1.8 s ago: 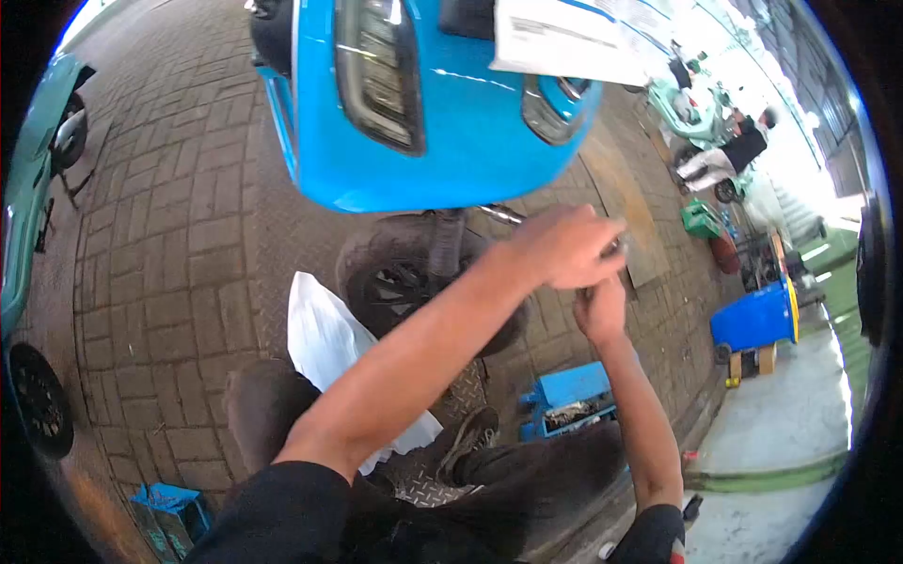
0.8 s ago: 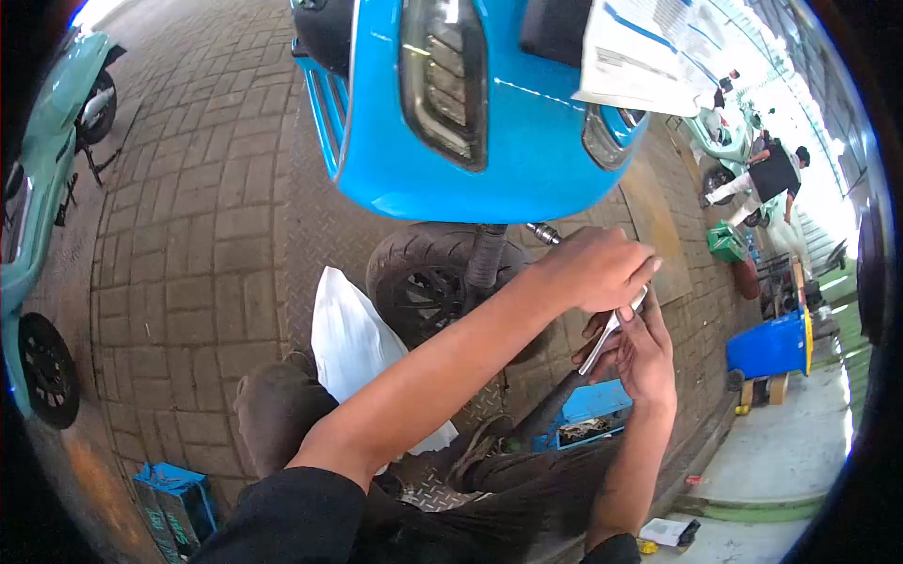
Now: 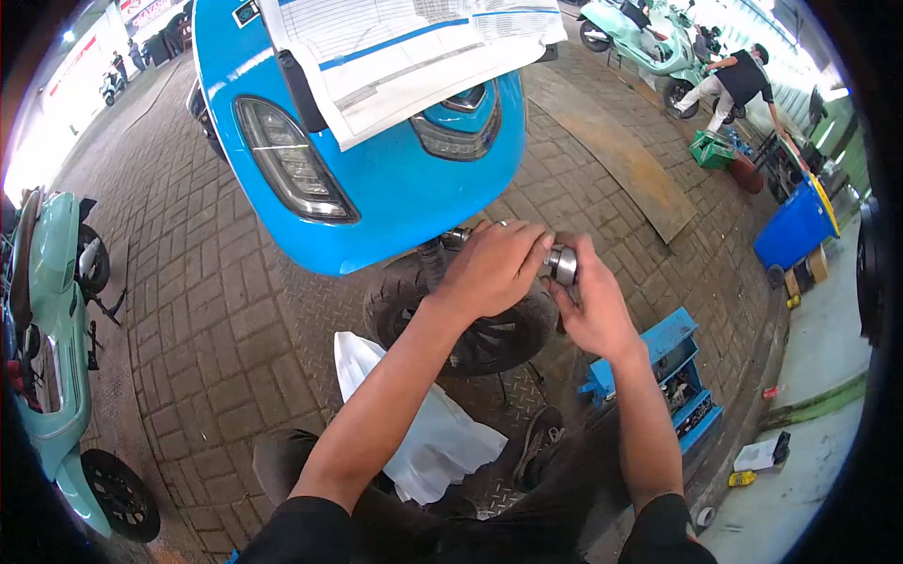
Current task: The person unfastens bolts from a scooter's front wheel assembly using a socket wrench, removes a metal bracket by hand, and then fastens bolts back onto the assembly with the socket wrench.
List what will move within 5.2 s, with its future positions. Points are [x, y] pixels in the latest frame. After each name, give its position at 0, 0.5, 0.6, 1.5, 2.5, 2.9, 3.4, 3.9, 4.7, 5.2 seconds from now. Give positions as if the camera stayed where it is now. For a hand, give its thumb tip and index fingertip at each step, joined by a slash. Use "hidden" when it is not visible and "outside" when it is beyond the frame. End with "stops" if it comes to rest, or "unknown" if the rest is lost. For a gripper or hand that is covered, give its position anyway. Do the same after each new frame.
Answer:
chrome ratchet socket wrench with black handle: [563, 275] [565, 292] [561, 291] [566, 270] [570, 263] [612, 284] [581, 385] hidden hidden hidden
left hand: [547, 244]/[537, 247] [524, 256]/[528, 242] [517, 262]/[519, 240] [448, 243]/[440, 225] [448, 237]/[438, 221] [457, 277]/[413, 244] [451, 271]/[443, 232] [452, 240]/[451, 225] [432, 296]/[424, 239] [425, 286]/[416, 259]
right hand: [550, 280]/[562, 245] [548, 280]/[554, 245] [546, 276]/[550, 253] [538, 255]/[539, 235] [532, 254]/[541, 248] [591, 290]/[589, 282] [579, 381]/[577, 378] [545, 435]/[550, 431] [445, 251]/[454, 230] [448, 243]/[460, 229]

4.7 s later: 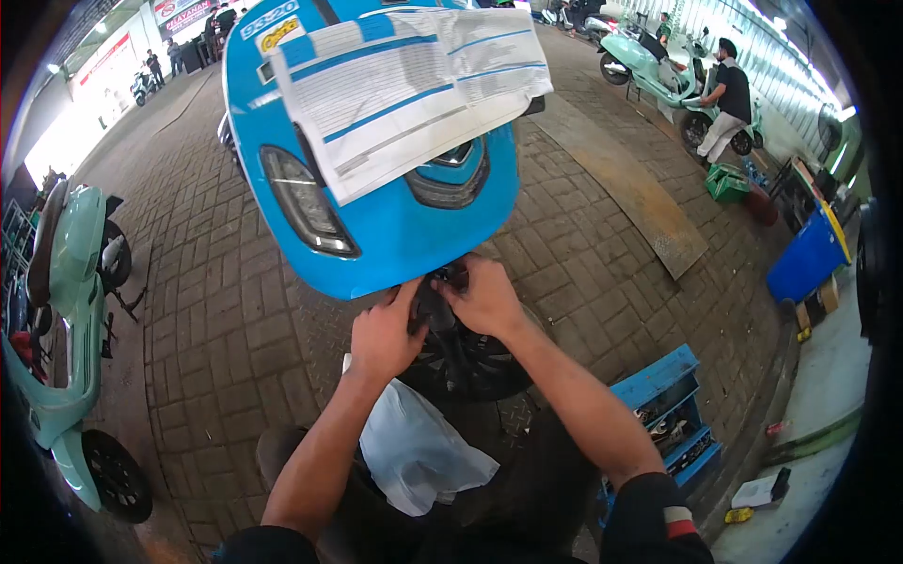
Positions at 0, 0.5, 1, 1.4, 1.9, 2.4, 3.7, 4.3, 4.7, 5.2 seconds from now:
small metal bolt: hidden hidden hidden [445, 270] [449, 268] [454, 266] [562, 355] [537, 379] hidden hidden
left hand: [425, 323]/[420, 273] [419, 314]/[413, 290] [426, 313]/[416, 294] [434, 315]/[421, 300] [448, 322]/[438, 308] [437, 303]/[426, 298] [436, 279]/[426, 274] [425, 274]/[422, 279] [431, 273]/[425, 277] [433, 272]/[426, 276]
right hand: [439, 284]/[449, 266] [442, 277]/[454, 265] [438, 273]/[454, 260] [444, 275]/[453, 256] [451, 278]/[453, 268] [457, 271]/[457, 264] [564, 356]/[561, 357] [539, 383]/[543, 379] [518, 416]/[524, 407] [538, 418]/[550, 410]

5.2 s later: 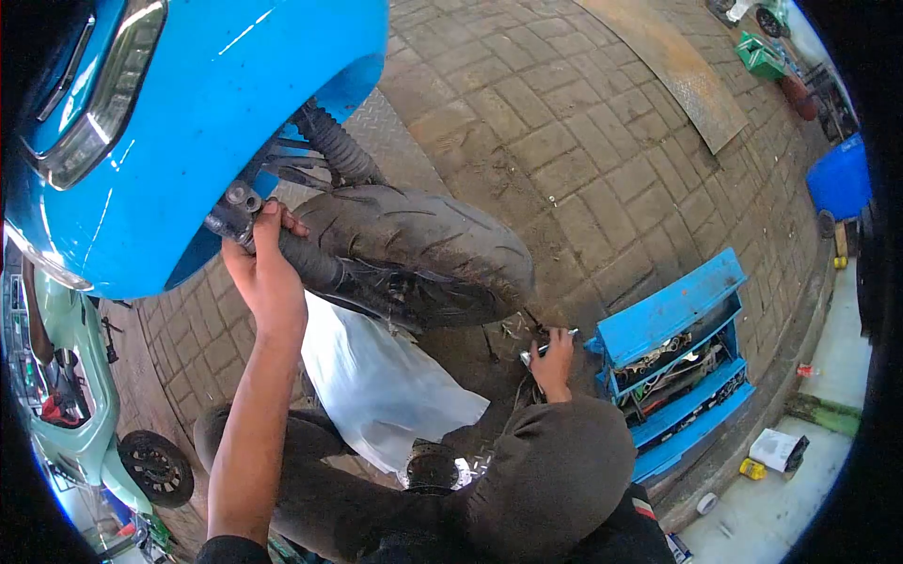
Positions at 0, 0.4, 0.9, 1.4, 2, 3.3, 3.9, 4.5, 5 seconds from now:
chrome ratchet socket wrench with black handle: [539, 355] [533, 367] [564, 366] outside outside hidden hidden outside [227, 297]
left hand: [271, 204]/[268, 211] [271, 204]/[272, 210] [281, 209]/[276, 202] [289, 204]/[281, 199] [292, 218]/[277, 201] [403, 460]/[392, 456] [427, 461]/[399, 443] [505, 375]/[473, 338] [539, 250]/[530, 242]
right hand: [537, 342]/[553, 330] [534, 367]/[551, 346] [568, 380]/[576, 355] [477, 427]/[540, 383] [291, 230]/[339, 248] [300, 192]/[340, 207] [313, 190]/[333, 213] [309, 197]/[348, 206] [311, 195]/[333, 193]

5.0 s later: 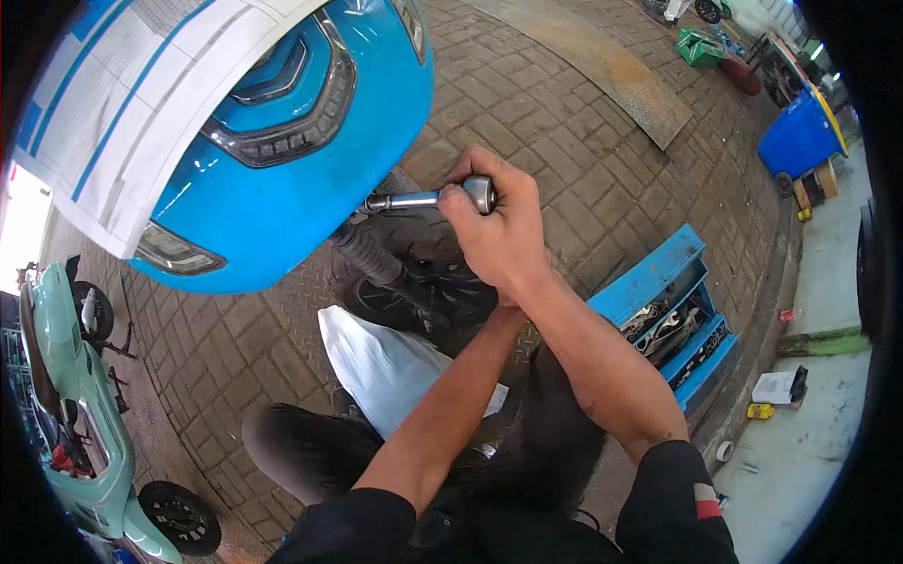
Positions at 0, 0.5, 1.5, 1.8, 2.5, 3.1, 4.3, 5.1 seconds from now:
chrome ratchet socket wrench with black handle: [483, 204] [475, 294] [458, 207] [482, 231] [475, 316] [467, 279] [489, 277] [470, 300]
left hand: [538, 234]/[531, 230] [509, 384]/[502, 374] [533, 269]/[512, 258] [529, 303]/[523, 307] [505, 252]/[472, 214] [514, 184]/[497, 193] [511, 197]/[493, 198] [515, 204]/[471, 217]
right hand: [447, 192]/[452, 192] [440, 185]/[437, 195] [436, 193]/[446, 200] [423, 174]/[441, 172] [457, 298]/[454, 284] [430, 345]/[456, 306] [468, 328]/[481, 307] [421, 368]/[445, 352]

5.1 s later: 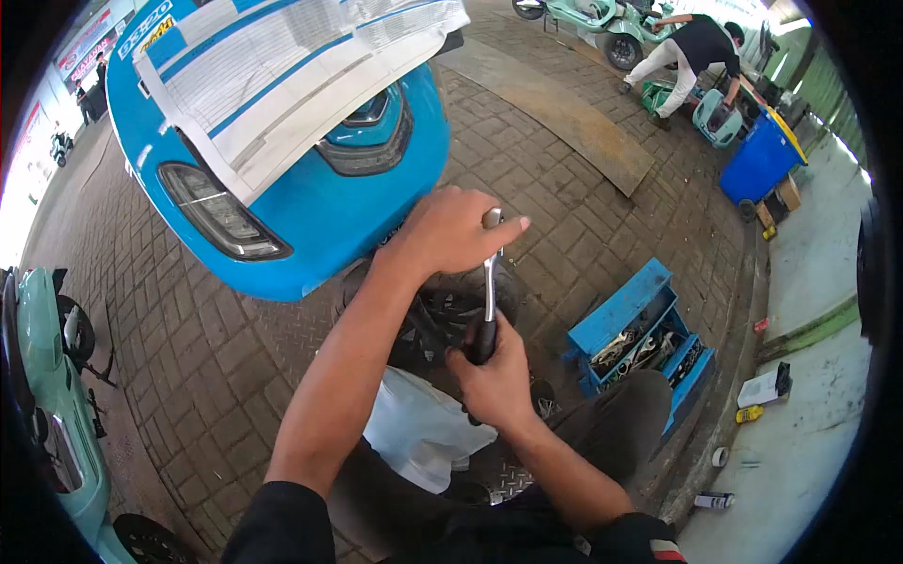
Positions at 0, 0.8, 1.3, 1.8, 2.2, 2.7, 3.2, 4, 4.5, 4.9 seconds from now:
chrome ratchet socket wrench with black handle: [490, 293] [481, 305] [502, 253] [500, 256] [500, 283] [501, 286] [497, 248] [495, 294] [499, 301] [504, 229]
left hand: [521, 219]/[487, 233] [516, 229]/[488, 230] [515, 215]/[495, 206] [494, 209]/[482, 196] [496, 204]/[485, 202] [501, 204]/[480, 221] [502, 201]/[483, 212] [494, 183]/[481, 200] [503, 208]/[481, 207] [496, 189]/[473, 195]
right hand: [450, 356]/[469, 341] [437, 389]/[452, 345] [492, 276]/[488, 248] [505, 243]/[490, 200] [481, 269]/[481, 224] [487, 270]/[486, 237] [509, 260]/[501, 228] [477, 267]/[478, 254] [507, 260]/[496, 229] [512, 232]/[490, 208]

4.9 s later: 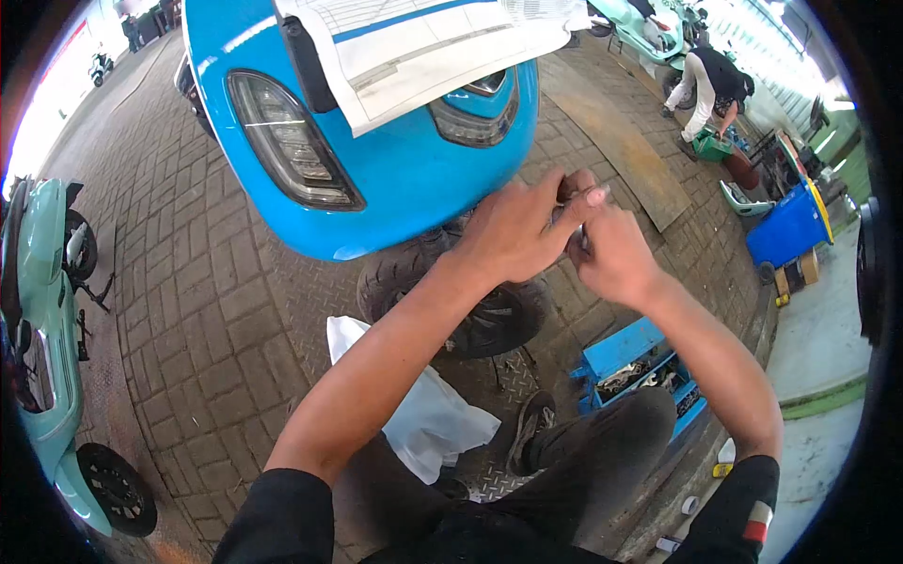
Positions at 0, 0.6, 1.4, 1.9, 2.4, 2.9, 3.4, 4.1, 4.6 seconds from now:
chrome ratchet socket wrench with black handle: [578, 237] [553, 312] [557, 303] [557, 298] [563, 245] [571, 211] [569, 251] [542, 307] [548, 308]
left hand: [591, 196]/[555, 196] [593, 209]/[558, 210] [587, 214]/[556, 217] [558, 231]/[573, 194] [535, 252]/[535, 233] [518, 224]/[531, 212] [526, 231]/[543, 209] [536, 247]/[558, 222] [535, 243]/[549, 221]
right hand: [580, 242]/[565, 213] [550, 278]/[549, 244] [552, 271]/[552, 230] [547, 268]/[543, 222] [573, 262]/[569, 219] [578, 244]/[560, 198] [554, 268]/[559, 243] [568, 244]/[546, 257] [559, 282]/[542, 243]

